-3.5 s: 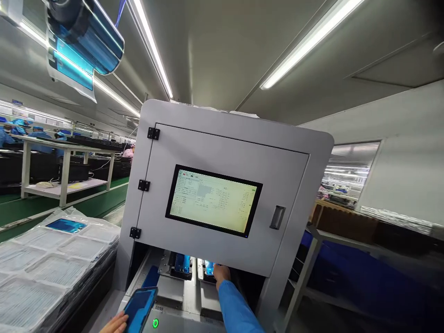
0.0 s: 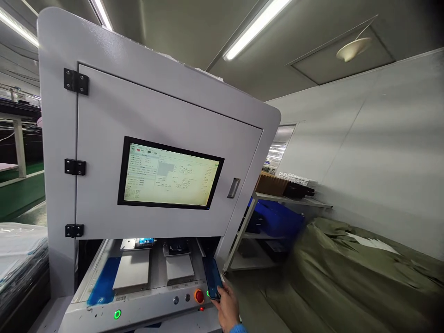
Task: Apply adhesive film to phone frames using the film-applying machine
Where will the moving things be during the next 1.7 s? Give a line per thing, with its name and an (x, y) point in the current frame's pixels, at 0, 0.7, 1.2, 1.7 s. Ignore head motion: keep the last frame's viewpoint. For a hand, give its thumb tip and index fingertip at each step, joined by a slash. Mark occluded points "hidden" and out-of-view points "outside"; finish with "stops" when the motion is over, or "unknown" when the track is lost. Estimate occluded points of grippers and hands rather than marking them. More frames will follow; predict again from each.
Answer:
phone frame with blue film: (212, 277) (166, 310) outside outside
right hand: (218, 285)/(220, 283) (173, 316)/(175, 306) outside outside

